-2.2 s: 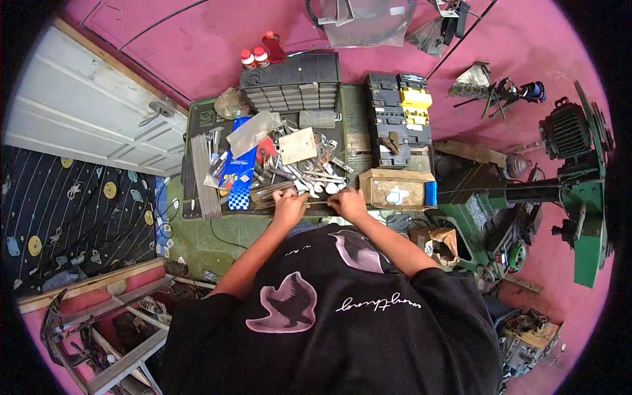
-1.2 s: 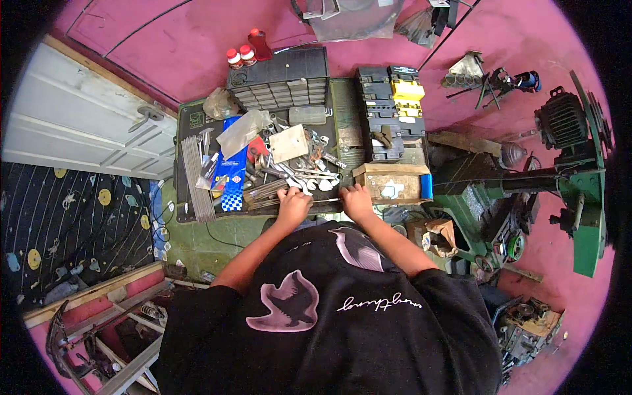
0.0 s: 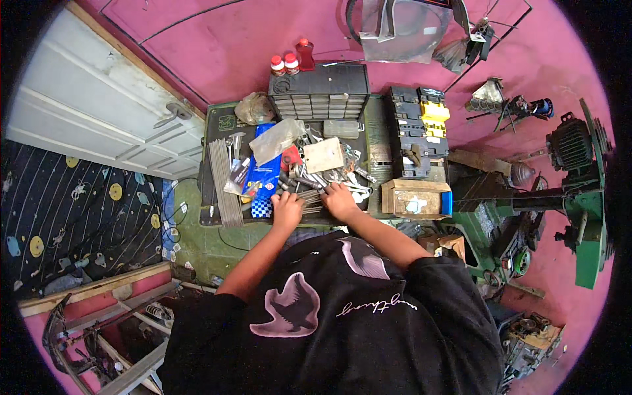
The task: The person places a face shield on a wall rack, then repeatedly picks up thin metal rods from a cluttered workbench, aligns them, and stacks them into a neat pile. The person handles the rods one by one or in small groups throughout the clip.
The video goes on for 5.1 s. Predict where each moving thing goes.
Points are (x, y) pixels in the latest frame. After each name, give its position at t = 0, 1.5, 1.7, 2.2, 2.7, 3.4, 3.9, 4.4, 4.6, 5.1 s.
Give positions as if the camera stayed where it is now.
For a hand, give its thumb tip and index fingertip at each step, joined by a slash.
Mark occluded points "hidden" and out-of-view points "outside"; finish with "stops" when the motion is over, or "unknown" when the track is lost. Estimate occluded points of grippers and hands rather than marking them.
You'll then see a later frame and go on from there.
brown sandpaper piece: (413, 154) (302, 205) (302, 208) (336, 201) (324, 188) (417, 152) stops
thin metal rod: (311, 202) (301, 203) (303, 202) (255, 180) (294, 182) (329, 181) (360, 192) (371, 200) (370, 201) (362, 205)
left hand: (303, 206)/(301, 204) (297, 204)/(296, 205) (295, 203)/(296, 205) (242, 183)/(242, 184) (275, 179)/(276, 177) (323, 185)/(321, 179) (359, 200)/(356, 194) (364, 207)/(362, 203) (359, 209)/(359, 207) (348, 211)/(349, 208)
right hand: (325, 201)/(326, 198) (303, 206)/(299, 200) (303, 208)/(304, 202) (335, 200)/(336, 198) (324, 193)/(327, 191) (377, 161)/(382, 154) (365, 196)/(368, 193) (383, 196)/(386, 196) (384, 195)/(387, 197) (375, 201)/(379, 203)

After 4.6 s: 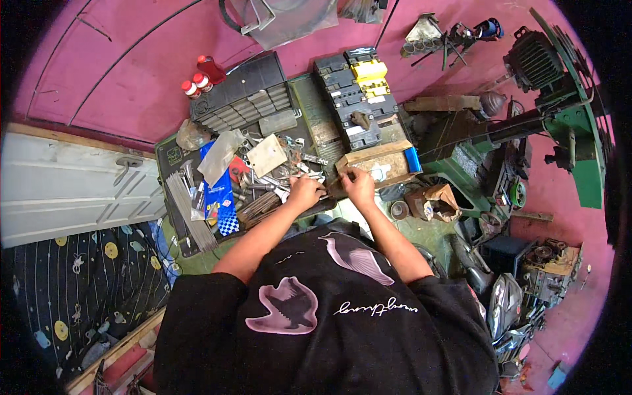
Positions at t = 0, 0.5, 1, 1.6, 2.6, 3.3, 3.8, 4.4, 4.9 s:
brown sandpaper piece: (362, 120) (362, 120) (362, 120) (362, 120) (362, 120) (362, 120) (362, 120) (361, 119) (256, 191)
thin metal rod: (331, 184) (326, 189) (318, 196) (314, 200) (315, 202) hidden hidden hidden hidden
thin metal rod: hidden hidden hidden hidden hidden hidden (259, 200) (247, 189) (255, 191)
left hand: (324, 194)/(323, 192) (313, 200)/(314, 196) (304, 202)/(306, 197) (298, 212)/(292, 210) (295, 212)/(290, 211) (253, 216)/(249, 212) (251, 214)/(248, 208) (236, 197)/(239, 193) (248, 197)/(247, 191)
right hand: (342, 174)/(346, 174) (337, 180)/(343, 181) (334, 187)/(337, 185) (335, 188)/(338, 189) (337, 183)/(343, 181) (274, 198)/(275, 196) (285, 197)/(280, 192) (362, 128)/(363, 109) (267, 190)/(263, 181)

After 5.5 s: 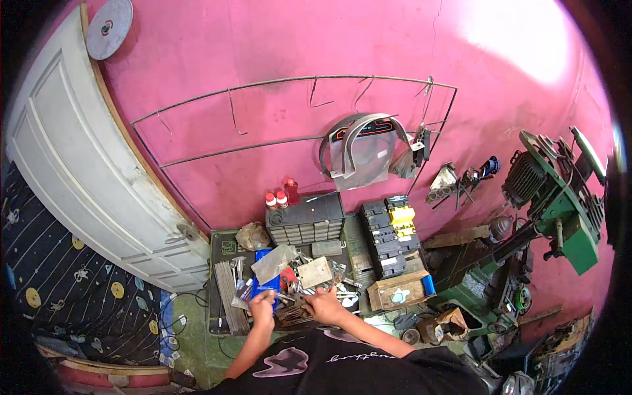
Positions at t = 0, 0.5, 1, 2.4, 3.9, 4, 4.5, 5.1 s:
brown sandpaper piece: (300, 301) (294, 306) (396, 249) (390, 251) stops
thin metal rod: (281, 295) (291, 302) (246, 287) (345, 315) (345, 314) (344, 314) (340, 315) hidden
left hand: (273, 292)/(275, 291) (281, 298)/(282, 297) (230, 281)/(231, 281) (330, 318)/(328, 317) (334, 317)/(333, 316) (336, 318)/(334, 316) (325, 320)/(325, 313) (292, 320)/(291, 318)
right hand: (303, 308)/(308, 304) (299, 309)/(303, 307) (390, 253)/(391, 247) (362, 313)/(365, 310) (357, 310)/(356, 310) (356, 311)/(355, 311) (355, 306)/(355, 302) (311, 312)/(311, 310)

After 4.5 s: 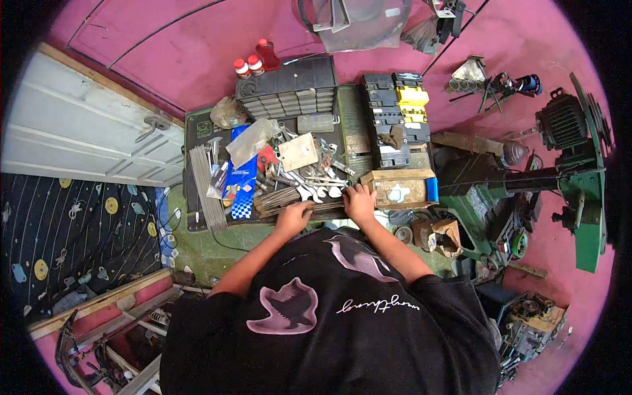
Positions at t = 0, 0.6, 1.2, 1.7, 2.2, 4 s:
brown sandpaper piece: (393, 136) (393, 136) (393, 136) (393, 136) (398, 135) (303, 174)
thin metal rod: hidden (282, 196) (295, 181) (296, 177) (282, 175) (295, 179)
left hand: (309, 211)/(310, 202) (274, 208)/(272, 206) (292, 184)/(289, 182) (282, 173)/(282, 170) (273, 182)/(270, 179) (292, 181)/(293, 173)
right hand: (346, 197)/(346, 192) (295, 200)/(296, 197) (296, 195)/(298, 182) (317, 182)/(318, 182) (394, 147)/(398, 138) (296, 186)/(298, 183)

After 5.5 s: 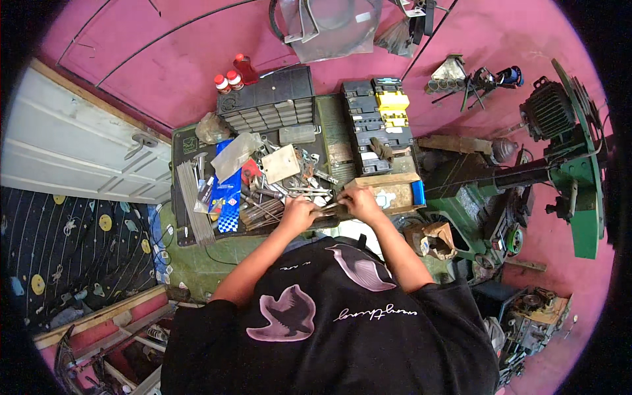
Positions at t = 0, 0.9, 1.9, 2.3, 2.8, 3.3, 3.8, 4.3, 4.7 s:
small bundle of thin metal rods: hidden (325, 219) (325, 219) (316, 220) (318, 220) (315, 216) (311, 216) (311, 218) (319, 216)
left hand: (322, 216)/(318, 212) (313, 220)/(312, 217) (306, 222)/(304, 216) (305, 222)/(304, 215) (311, 224)/(310, 217) stops
right hand: (342, 203)/(342, 200) (349, 209)/(349, 207) (330, 213)/(327, 207) (330, 213)/(330, 211) (327, 220)/(326, 211) (315, 221)/(315, 210) (315, 218)/(310, 209) (314, 218)/(311, 211) (330, 213)/(329, 207)

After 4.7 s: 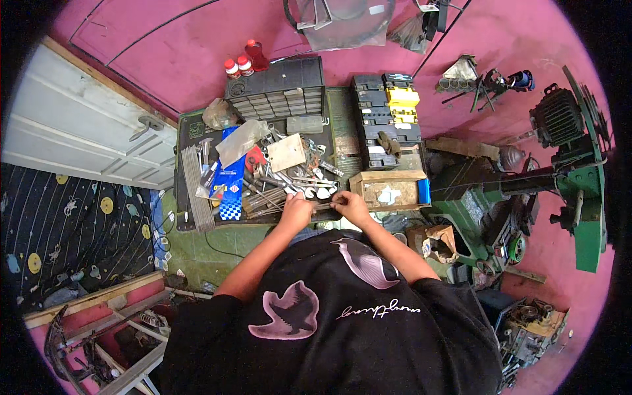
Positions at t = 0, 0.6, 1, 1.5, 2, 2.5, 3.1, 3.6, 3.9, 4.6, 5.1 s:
brown sandpaper piece: (388, 143) (388, 143) (388, 143) (388, 143) (342, 157) (299, 175) (297, 173) (318, 166) (332, 160) (393, 136) (393, 136)
small bundle of thin metal rods: (322, 207) (308, 211) (312, 211) (319, 212) stops
thin metal rod: hidden hidden (281, 203) (289, 191) (309, 181) (298, 180) (281, 169) (317, 162) (324, 173) (314, 172) (323, 207)
left hand: (311, 212)/(314, 208) (291, 210)/(295, 200) (279, 209)/(279, 204) (291, 194)/(288, 189) (304, 178)/(304, 177) (286, 172)/(287, 169) (273, 165)/(278, 158) (309, 192)/(306, 190) (311, 196)/(308, 196) (308, 196)/(310, 199) (308, 212)/(308, 207)
right hand: (333, 205)/(332, 200) (327, 208)/(328, 203) (293, 217)/(288, 207) (340, 172)/(339, 161) (346, 159)/(344, 152) (306, 187)/(309, 181) (305, 187)/(303, 182) (311, 174)/(313, 181) (328, 163)/(323, 167) (349, 169)/(355, 161) (342, 208)/(343, 209)

